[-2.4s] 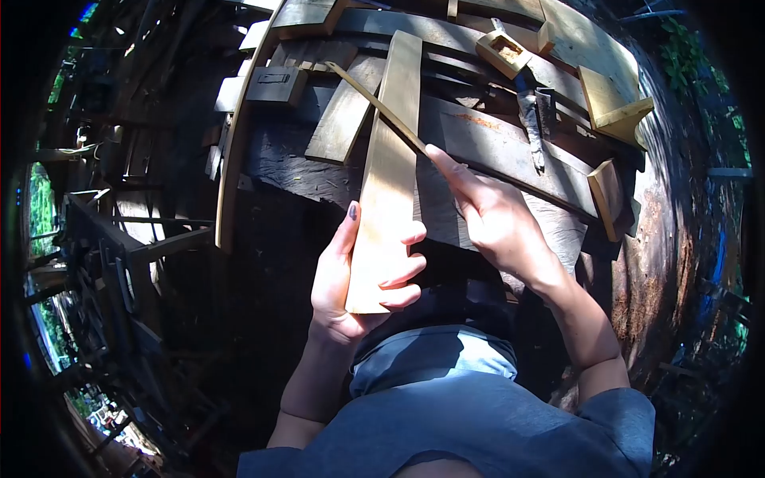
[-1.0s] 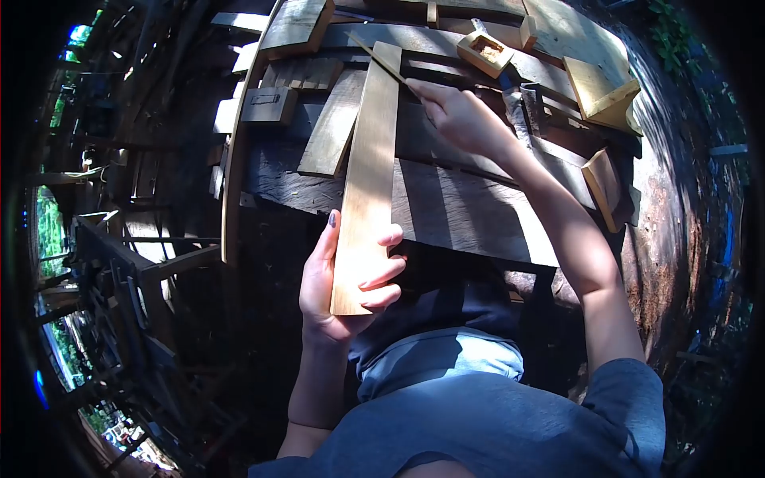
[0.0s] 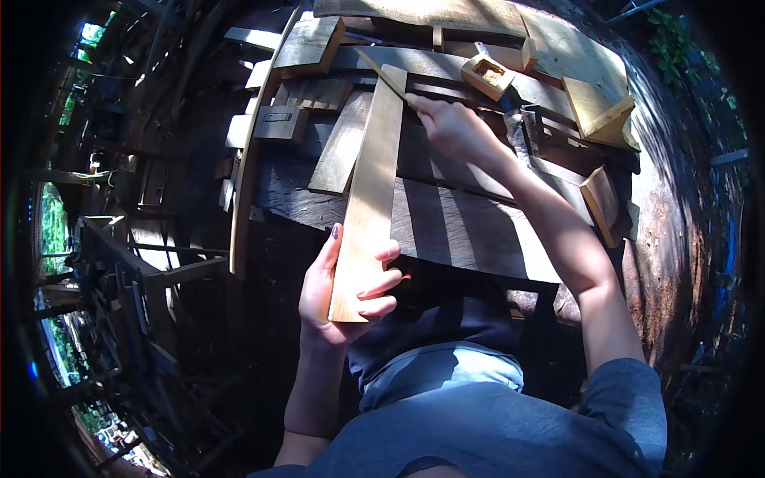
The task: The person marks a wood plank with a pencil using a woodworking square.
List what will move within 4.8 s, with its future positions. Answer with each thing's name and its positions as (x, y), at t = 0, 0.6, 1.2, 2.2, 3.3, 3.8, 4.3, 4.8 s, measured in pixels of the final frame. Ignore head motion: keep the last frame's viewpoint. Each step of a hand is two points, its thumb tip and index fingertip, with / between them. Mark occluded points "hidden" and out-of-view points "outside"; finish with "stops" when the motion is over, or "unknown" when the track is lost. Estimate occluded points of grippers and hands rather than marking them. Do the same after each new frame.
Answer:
long light wood plank: (373, 191) (363, 193) (360, 191) (351, 186) stops
thin yellowish metal ruler: (384, 76) (369, 87) (367, 88) (366, 89) (359, 101) (365, 91) (371, 79) (376, 72)
left hand: (335, 226)/(375, 228) (326, 222)/(368, 224) (324, 224)/(363, 218) (309, 221)/(347, 223) (311, 219)/(348, 230) (315, 224)/(346, 222) (314, 222)/(348, 216) (312, 220)/(347, 215)
right hand: (423, 108)/(411, 91) (417, 118)/(401, 104) (419, 121)/(406, 107) (422, 127)/(407, 107) (420, 145)/(403, 125) (424, 140)/(412, 120) (420, 115)/(406, 96) (418, 107)/(408, 89)

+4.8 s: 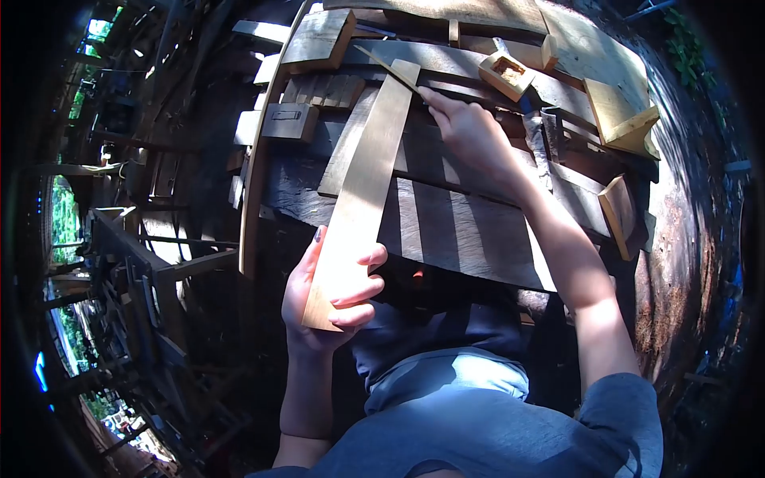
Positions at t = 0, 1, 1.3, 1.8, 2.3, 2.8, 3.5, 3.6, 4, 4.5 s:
thin yellowish metal ruler: (388, 69) (403, 61) (393, 88) (400, 89) (407, 91) (374, 120) (356, 110) (378, 69) (352, 142) (386, 110)
right hand: (433, 108)/(423, 88) (438, 90)/(431, 78) (444, 137)/(430, 116) (448, 145)/(434, 119) (452, 141)/(440, 117) (445, 176)/(427, 146) (427, 162)/(406, 136) (421, 100)/(409, 85) (443, 196)/(408, 162) (446, 159)/(429, 130)

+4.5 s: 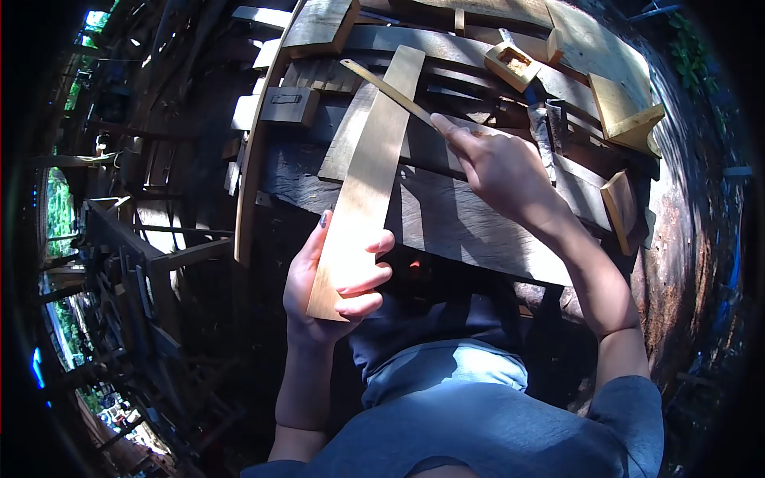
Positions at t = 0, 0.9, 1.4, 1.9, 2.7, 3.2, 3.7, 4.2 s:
thin yellowish metal ruler: (392, 93) (396, 58) (391, 49) (399, 46) (365, 83) (371, 81) (369, 76) (384, 60)
left hand: (326, 215)/(366, 212) (341, 280)/(323, 197) (343, 282)/(297, 201) (328, 275)/(279, 188) (323, 275)/(280, 196) (326, 277)/(282, 195) stops
right hand: (452, 145)/(435, 115) (438, 99)/(427, 75) (433, 85)/(418, 64) (431, 69)/(416, 54) (430, 140)/(406, 104) (436, 144)/(412, 113) (429, 135)/(408, 101) (435, 108)/(418, 84)

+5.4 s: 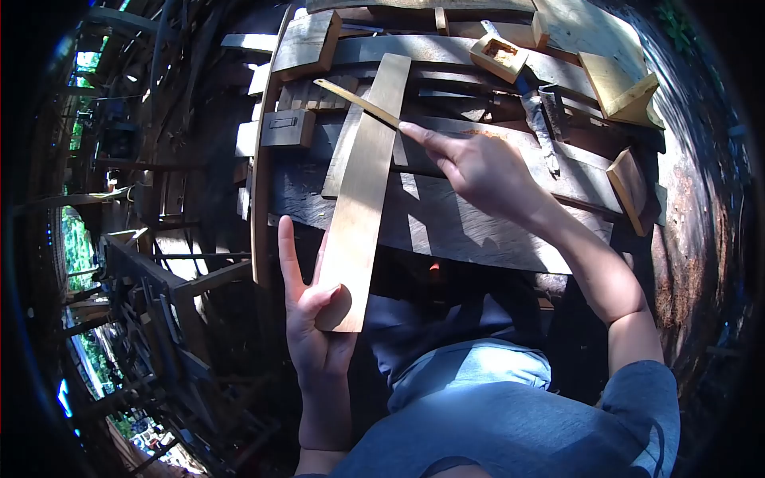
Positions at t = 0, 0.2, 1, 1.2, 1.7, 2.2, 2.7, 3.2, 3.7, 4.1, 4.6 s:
thin yellowish metal ruler: (361, 103) (387, 47) (356, 102) (384, 54) (383, 54) (376, 63) (366, 78) (358, 91) (359, 95) (365, 71) (383, 54)
right hand: (437, 153)/(411, 126) (429, 76)/(416, 64) (428, 151)/(401, 124) (418, 79)/(410, 68) (420, 82)/(407, 62) (422, 94)/(407, 77) (426, 116)/(406, 96) (428, 137)/(405, 109) (426, 140)/(402, 113) (415, 107)/(397, 84) (417, 85)/(403, 66)

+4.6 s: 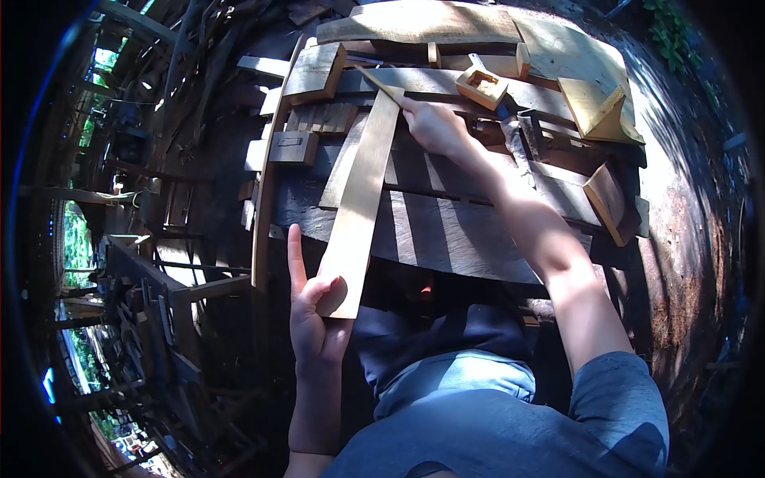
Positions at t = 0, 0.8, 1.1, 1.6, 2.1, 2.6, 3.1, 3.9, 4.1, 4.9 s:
long light wood plank: (361, 201) (360, 201) (360, 198) (357, 198) (356, 203) (363, 208) (369, 211) (368, 211) (368, 216) (361, 209)
thin yellowish metal ruler: (379, 85) (351, 141) (386, 79) (385, 84) (348, 156) (328, 209) (321, 261) (321, 220) (322, 297) (295, 267)
left hand: (333, 282)/(294, 228) (331, 282)/(294, 233) (329, 281)/(292, 229) (327, 283)/(293, 227) (287, 268)/(288, 243) (291, 275)/(302, 246) (292, 283)/(313, 253) (290, 285)/(307, 251) (287, 285)/(303, 247) (275, 283)/(289, 250)
right hand: (407, 113)/(396, 96) (411, 177)/(390, 150) (411, 105)/(404, 92) (412, 113)/(402, 95) (413, 211)/(389, 177) (414, 274)/(382, 234) (411, 319)/(377, 289) (403, 281)/(371, 246) (423, 356)/(389, 331) (390, 324)/(353, 294)

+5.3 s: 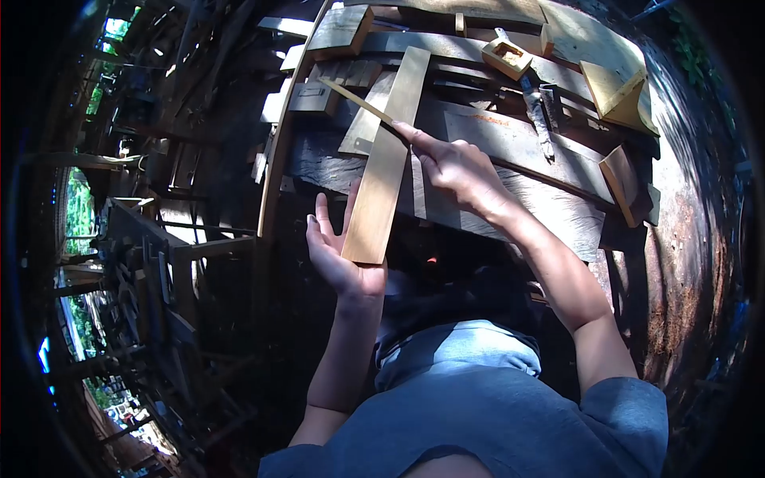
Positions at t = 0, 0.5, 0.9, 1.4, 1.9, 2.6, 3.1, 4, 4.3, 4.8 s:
thin yellowish metal ruler: (360, 103) (369, 84) (383, 107) (394, 90) (399, 83) (404, 48) (409, 48) (384, 82) (408, 39) (394, 52)
left hand: (306, 216)/(322, 192) (342, 198)/(351, 170) (367, 219)/(369, 179) (362, 214)/(361, 174) (356, 212)/(356, 175) (355, 214)/(355, 181) stops
right hand: (422, 158)/(402, 125) (426, 139)/(408, 110) (445, 169)/(426, 138) (459, 148)/(439, 114) (451, 131)/(438, 104) (439, 79)/(429, 66) (442, 78)/(430, 66) (441, 134)/(421, 109) (436, 66)/(426, 53) (430, 84)/(421, 66)

